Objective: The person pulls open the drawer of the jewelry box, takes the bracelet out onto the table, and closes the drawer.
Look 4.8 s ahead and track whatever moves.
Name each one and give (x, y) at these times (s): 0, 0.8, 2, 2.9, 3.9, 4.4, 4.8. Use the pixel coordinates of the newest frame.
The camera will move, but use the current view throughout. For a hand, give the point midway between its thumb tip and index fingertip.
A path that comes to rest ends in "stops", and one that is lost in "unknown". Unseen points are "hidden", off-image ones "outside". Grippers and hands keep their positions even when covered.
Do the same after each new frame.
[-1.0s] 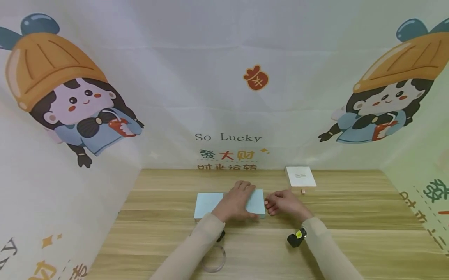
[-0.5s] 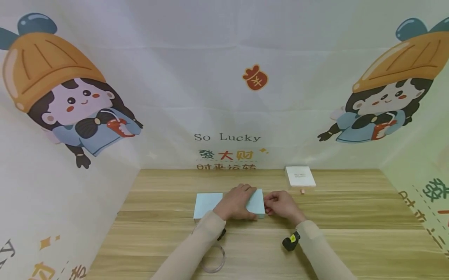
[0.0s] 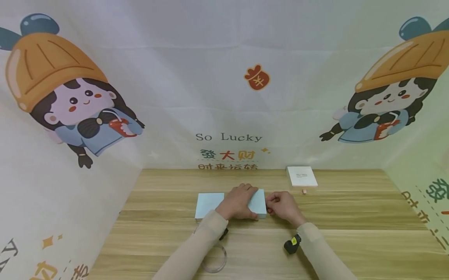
right hand: (259, 199) (264, 199) (280, 200) (276, 194) (259, 196) stops

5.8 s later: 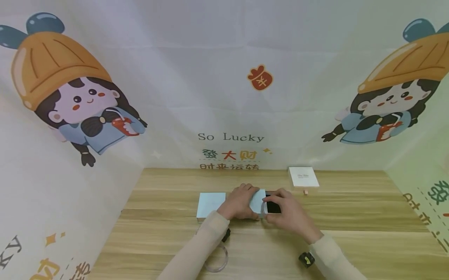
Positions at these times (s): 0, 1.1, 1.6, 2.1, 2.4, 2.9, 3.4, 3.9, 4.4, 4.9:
translucent bangle bracelet: (272, 210) (255, 248) stops
right hand: (256, 203) (242, 244) (241, 246) (243, 242) (250, 231) (261, 205) (274, 184) (281, 189) (281, 198) (279, 200)

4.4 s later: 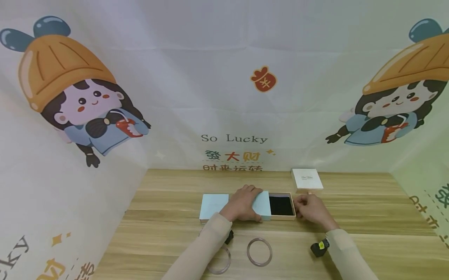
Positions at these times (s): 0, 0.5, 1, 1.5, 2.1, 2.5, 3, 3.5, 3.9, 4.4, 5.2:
left hand: (255, 200) (255, 200) (256, 199) (256, 199) (256, 199) (256, 200) (255, 196) (244, 199) (245, 203) (243, 200) (241, 189)
right hand: (284, 200) (282, 202) (279, 201) (276, 201) (266, 201) (263, 200) (262, 194) (258, 193) (257, 195) (261, 198) (263, 207)

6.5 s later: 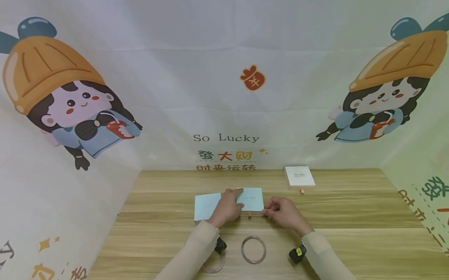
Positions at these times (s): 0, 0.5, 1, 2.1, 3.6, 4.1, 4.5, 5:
white jewelry box with drawer: (300, 178) (300, 178) (300, 178) (299, 178) (296, 183) (294, 190) (294, 197) (294, 201)
left hand: (237, 192) (246, 183) (265, 171) (280, 168) (276, 181) (275, 190) (277, 196) (279, 200)
right hand: (256, 206) (268, 190) (286, 177) (297, 177) (296, 180) (294, 182) (291, 183) (291, 185)

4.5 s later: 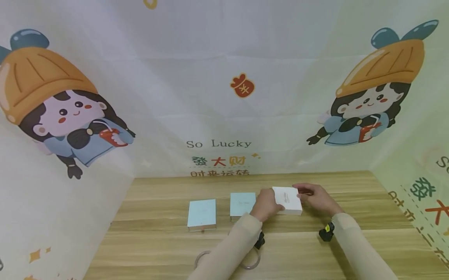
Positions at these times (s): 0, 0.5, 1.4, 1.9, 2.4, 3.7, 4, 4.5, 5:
right hand: (285, 187) (285, 188) (290, 197) (291, 200) (293, 199) (305, 199) (308, 198) (311, 198) (315, 197)

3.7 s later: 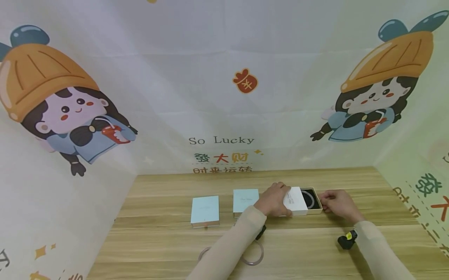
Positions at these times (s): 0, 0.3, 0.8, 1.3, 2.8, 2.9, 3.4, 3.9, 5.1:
translucent bangle bracelet: (307, 200) (307, 200) (307, 200) (307, 200) (313, 198) (313, 198) (312, 198) (316, 199) (298, 242)
right hand: (308, 196) (311, 195) (314, 195) (318, 194) (295, 194) (295, 194) (294, 194) (297, 195) (281, 237)

